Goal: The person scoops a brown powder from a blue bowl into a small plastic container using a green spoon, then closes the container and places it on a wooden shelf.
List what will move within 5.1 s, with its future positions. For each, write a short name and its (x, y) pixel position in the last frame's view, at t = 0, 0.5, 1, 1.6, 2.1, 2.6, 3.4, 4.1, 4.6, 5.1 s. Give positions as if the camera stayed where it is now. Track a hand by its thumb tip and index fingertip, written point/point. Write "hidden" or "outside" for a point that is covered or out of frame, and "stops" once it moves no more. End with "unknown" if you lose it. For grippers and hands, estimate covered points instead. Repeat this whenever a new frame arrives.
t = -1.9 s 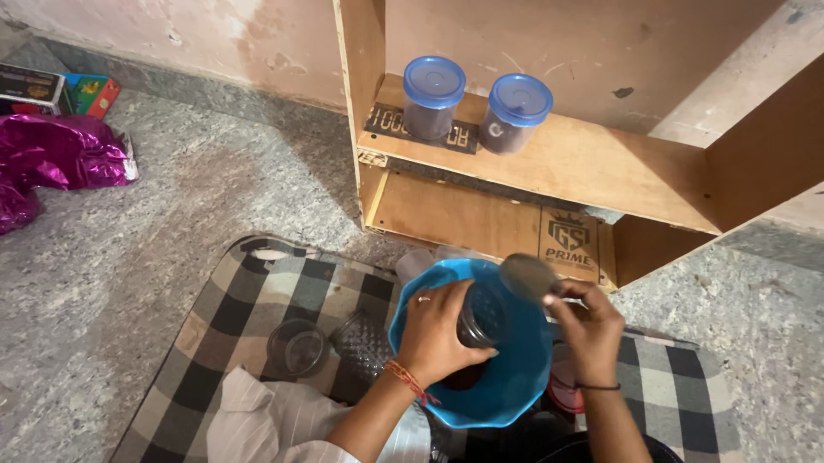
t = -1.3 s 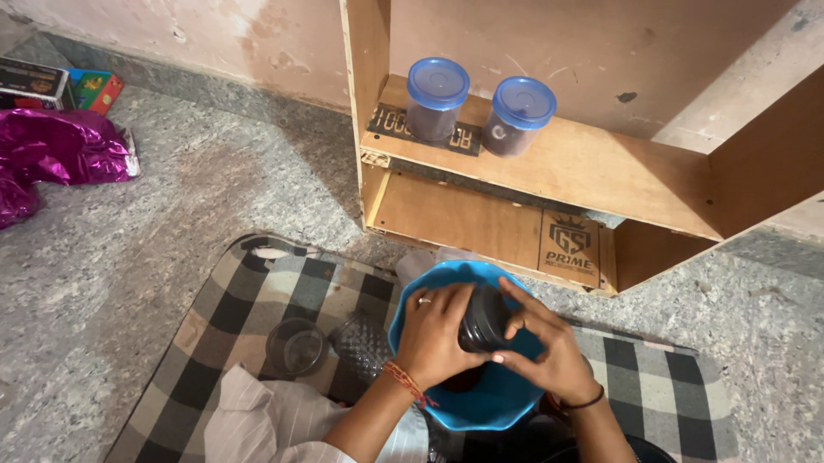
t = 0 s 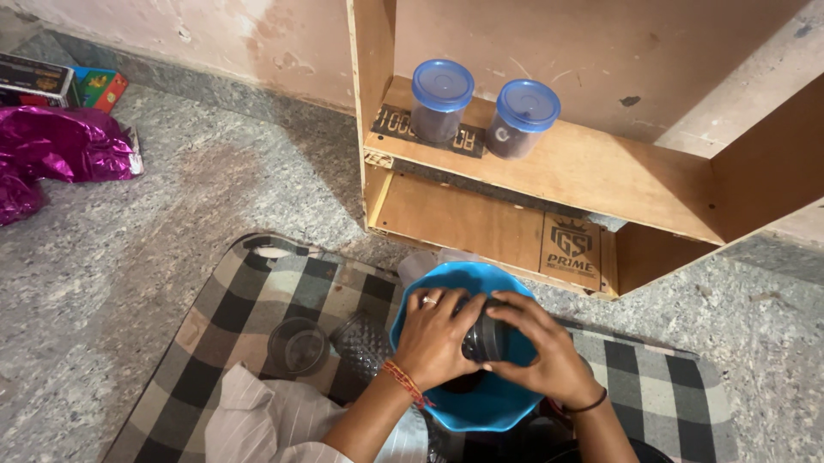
dark textured jar: (466, 332) (468, 332) (468, 330) (471, 330) (484, 351) (478, 344) (487, 341) (485, 348) (481, 335) (484, 341)
black jar lid: (492, 332) (490, 334) (492, 330) (494, 328) (503, 339) (504, 334) (530, 331) (515, 332) stops
left hand: (483, 370)/(482, 298) (485, 366)/(482, 298) (486, 363)/(473, 291) (485, 349)/(477, 292) (491, 389)/(507, 317) (500, 387)/(499, 307) (497, 395)/(495, 298) (498, 395)/(499, 305) (500, 364)/(486, 290) (501, 386)/(499, 305)
right hand: (488, 370)/(490, 311) (486, 369)/(487, 308) (482, 363)/(490, 299) (475, 343)/(499, 290) (506, 381)/(504, 283) (486, 371)/(515, 288) (520, 373)/(547, 281) (502, 366)/(526, 293) (486, 349)/(530, 289) (504, 356)/(538, 273)

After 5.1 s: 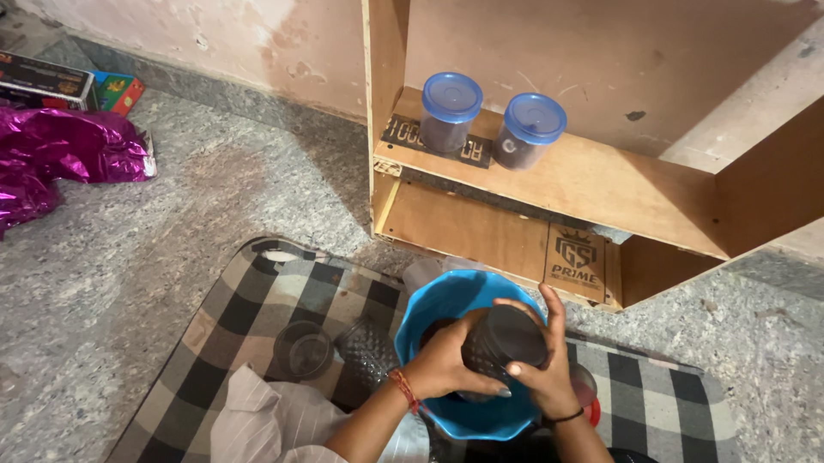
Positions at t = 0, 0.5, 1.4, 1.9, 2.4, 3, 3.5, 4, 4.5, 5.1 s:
dark textured jar: (487, 350) (488, 345) (506, 325) (495, 321) (556, 293) (529, 260) (472, 219) (437, 214) stops
black jar lid: (516, 337) (520, 337) (556, 313) (541, 311) (603, 299) (536, 243) (476, 201) (440, 196) stops
clear plastic container: (424, 274) (424, 274) (424, 274) (424, 274) (424, 274) (424, 274) (424, 274) (424, 274) (417, 275) (422, 234)
left hand: (503, 394)/(501, 313) (512, 378)/(493, 302) (504, 375)/(478, 289) (499, 362)/(470, 286) (445, 325)/(433, 277) (413, 309)/(397, 294) (391, 285)/(386, 270) (414, 309)/(411, 303) (415, 311)/(416, 307) (422, 311)/(420, 304)
right hand: (506, 364)/(540, 282) (493, 365)/(553, 293) (562, 346)/(558, 280) (501, 356)/(512, 300) (539, 320)/(581, 291) (514, 278)/(550, 241) (467, 234)/(478, 202) (447, 226)/(452, 201) (410, 262)/(417, 243) (426, 231)/(432, 214)

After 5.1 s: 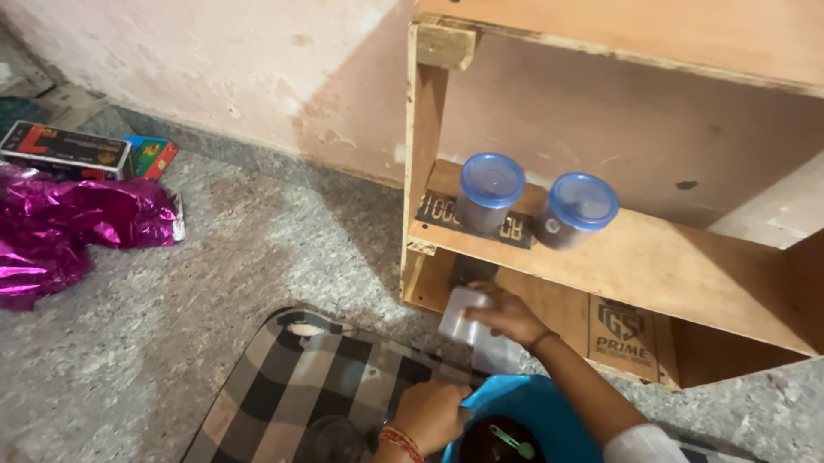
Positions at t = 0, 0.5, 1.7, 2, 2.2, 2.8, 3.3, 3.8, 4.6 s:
clear plastic container: (466, 316) (554, 404) (531, 423) (529, 424) (532, 428) (533, 431) (532, 429) (536, 433) (538, 434)
small green spoon: (512, 441) hidden hidden (515, 459) hidden hidden hidden outside hidden
left hand: (471, 414)/(468, 404) outside/(527, 360) outside/(513, 380) outside/(509, 384) outside/(511, 386) outside/(508, 386) stops
right hand: (471, 315)/(475, 291) (604, 385)/(548, 370) outside/(534, 462) outside/(526, 458) outside/(526, 460) outside outside outside outside

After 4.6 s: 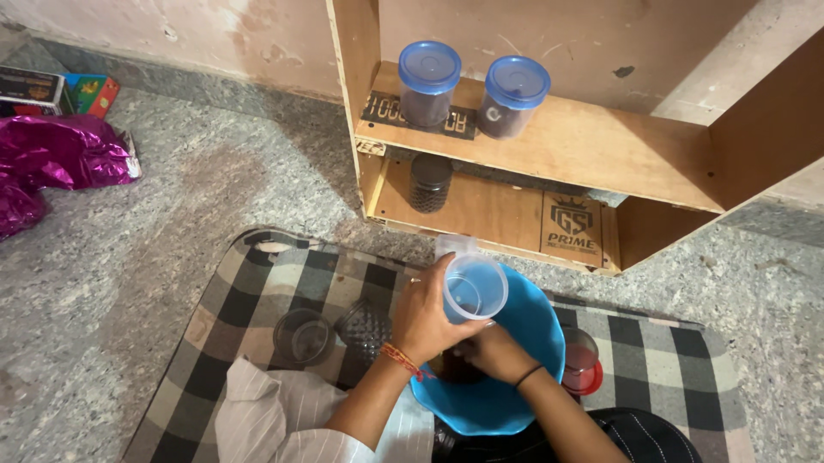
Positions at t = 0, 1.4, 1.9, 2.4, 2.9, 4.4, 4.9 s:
small green spoon: hidden hidden hidden (444, 358) (450, 368) (457, 371) (463, 365)
right hand: (461, 353)/(453, 336) (482, 328)/(486, 334) (458, 342)/(449, 333) (455, 351)/(445, 346) (457, 365)/(450, 358) (461, 345)/(456, 355) (474, 363)/(460, 356)

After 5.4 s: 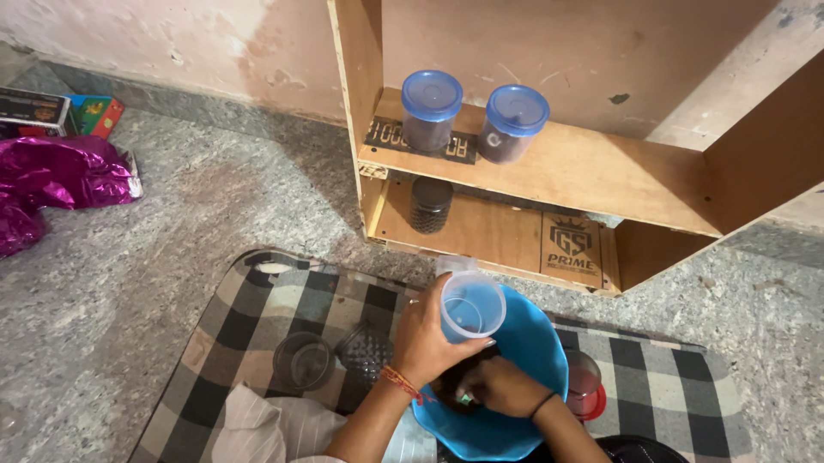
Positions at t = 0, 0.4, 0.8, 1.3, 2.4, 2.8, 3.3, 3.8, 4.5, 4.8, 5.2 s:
clear plastic container: (470, 307) (468, 305) (472, 304) (471, 302) (485, 335) (487, 330) (478, 319) (465, 306) (473, 306) (472, 307) (465, 303)
small green spoon: (465, 399) (460, 387) hidden hidden (532, 323) (499, 311) (499, 317) (493, 344) (458, 373) (454, 386) (455, 382)
left hand: (489, 341)/(449, 272) (489, 338)/(448, 269) (490, 338)/(448, 268) (488, 336)/(447, 266) (487, 378)/(468, 299) (491, 370)/(469, 294) (488, 357)/(460, 285) (481, 336)/(448, 275) stops
right hand: (475, 394)/(463, 398) (474, 380)/(457, 379) (455, 402)/(454, 394) (455, 403)/(455, 394) (535, 326)/(531, 316) (529, 331)/(515, 314) (534, 344)/(520, 329) (517, 351)/(503, 345) (476, 383)/(464, 379) (470, 392)/(453, 389) (474, 375)/(456, 375)

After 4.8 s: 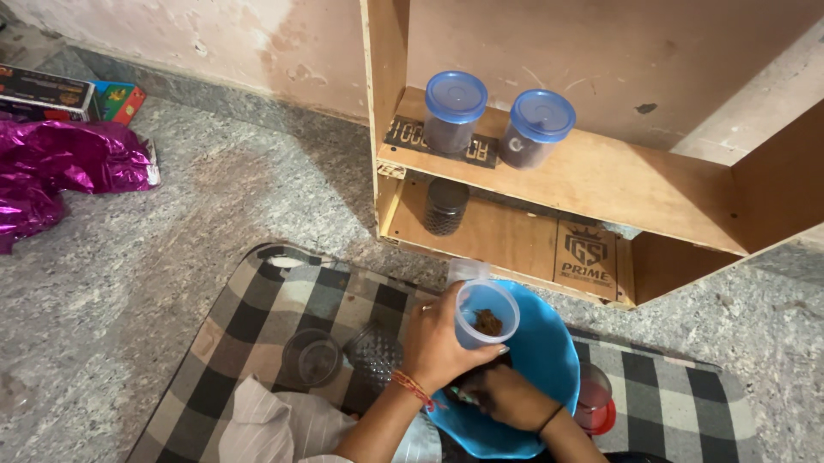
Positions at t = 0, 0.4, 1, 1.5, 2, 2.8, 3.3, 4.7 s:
clear plastic container: (485, 315) (479, 311) (459, 293) (493, 328) stops
small green spoon: (461, 394) (462, 389) (508, 358) (554, 316) (535, 318) (533, 313) (532, 312) (519, 319)
left hand: (503, 349)/(469, 283) (500, 345)/(464, 281) (487, 323)/(437, 262) (497, 364)/(475, 294) stops
right hand: (477, 400)/(461, 396) (482, 383)/(464, 383) (529, 358)/(513, 352) (575, 328)/(567, 318) (553, 337)/(551, 318) (559, 333)/(556, 318) (559, 332)/(556, 321) (552, 339)/(543, 329)

